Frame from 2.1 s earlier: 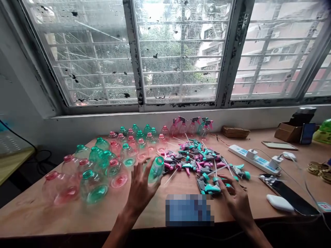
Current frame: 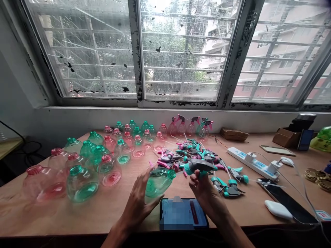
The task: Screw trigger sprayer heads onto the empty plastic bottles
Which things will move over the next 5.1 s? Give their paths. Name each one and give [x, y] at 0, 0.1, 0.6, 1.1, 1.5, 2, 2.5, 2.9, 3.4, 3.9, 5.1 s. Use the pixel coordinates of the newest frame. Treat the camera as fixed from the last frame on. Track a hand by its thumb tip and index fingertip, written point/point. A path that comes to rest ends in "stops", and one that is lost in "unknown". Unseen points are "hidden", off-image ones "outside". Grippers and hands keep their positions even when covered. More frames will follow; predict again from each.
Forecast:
green plastic bottle: [159, 183] [159, 183] [167, 185] [173, 187] [176, 183] [176, 183] [175, 184] [173, 183] stops
teal and grey trigger sprayer: [200, 167] [191, 169] [198, 188] [205, 195] [207, 194] [206, 194] [207, 197] [202, 195] [201, 191] [198, 194] [200, 198]
left hand: [160, 193]/[152, 169] [160, 193]/[151, 169] [165, 196]/[164, 176] [166, 198]/[157, 174] [165, 195]/[162, 175] [167, 198]/[163, 176] [164, 193]/[162, 175] [165, 192]/[161, 176] [166, 190]/[164, 181] [163, 187]/[161, 180] [166, 191]/[162, 175]
right hand: [207, 173]/[199, 173] [197, 177]/[192, 174] [193, 188]/[187, 181] [197, 196]/[195, 191] [195, 194]/[196, 190] [193, 197]/[195, 190] [195, 198]/[197, 189] [192, 195]/[192, 186] [190, 191]/[190, 186] [189, 196]/[189, 187] [191, 197]/[191, 189]

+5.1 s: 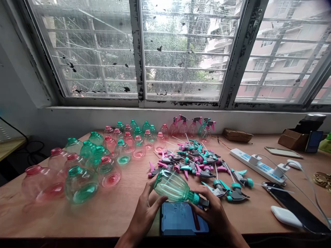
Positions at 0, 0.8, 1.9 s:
left hand: [166, 194]/[162, 176] [170, 200]/[161, 175] [165, 195]/[160, 178]

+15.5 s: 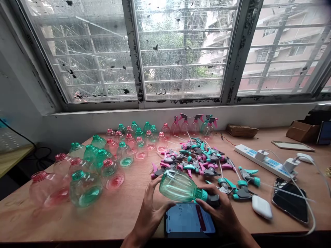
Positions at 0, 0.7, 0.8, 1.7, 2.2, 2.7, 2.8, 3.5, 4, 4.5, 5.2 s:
green plastic bottle: [178, 186] [178, 188] [180, 186] [181, 190] [181, 190] [180, 204] [180, 210] [197, 128] [194, 131] [195, 130] [197, 129]
teal and grey trigger sprayer: [211, 198] [210, 201] [213, 199] [216, 201] [215, 205] [215, 207] [218, 209] [207, 121] [199, 124] [199, 121] [199, 118]
left hand: [171, 200]/[163, 179] [169, 198]/[165, 184] [168, 197]/[165, 180] [170, 202]/[166, 183] [174, 210]/[166, 181] [175, 236]/[170, 201] [177, 245]/[171, 211] [168, 200]/[156, 173] [169, 204]/[166, 178] stops
right hand: [199, 198]/[199, 191] [198, 202]/[198, 195] [200, 199]/[199, 194] [203, 201]/[202, 198] [201, 205]/[200, 196] [204, 209]/[200, 205] [206, 215]/[200, 207] [207, 123]/[207, 120] [197, 127]/[198, 124] unknown

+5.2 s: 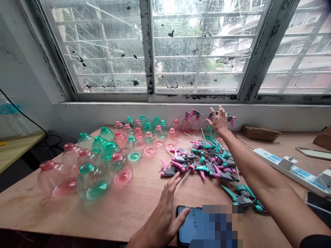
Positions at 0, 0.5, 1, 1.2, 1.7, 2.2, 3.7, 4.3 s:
pink plastic bottle: [175, 127] [175, 127] [191, 125] [200, 206] [176, 178] [181, 185] [198, 201] [197, 202]
pink and grey trigger sprayer: hidden hidden hidden hidden [229, 173] [316, 192] [244, 212] [245, 218]
left hand: [184, 210]/[181, 179] [183, 212]/[180, 180] [182, 205]/[171, 175] [191, 230]/[174, 182] [171, 189]/[157, 168] [170, 195]/[161, 167] [192, 222]/[177, 176] [191, 217]/[176, 176]
right hand: [206, 120]/[209, 109] [174, 126]/[174, 123] [199, 131]/[203, 127] [234, 227]/[235, 220] [227, 175]/[222, 168] [301, 194]/[309, 178] [223, 210]/[223, 199] [222, 212]/[221, 209]

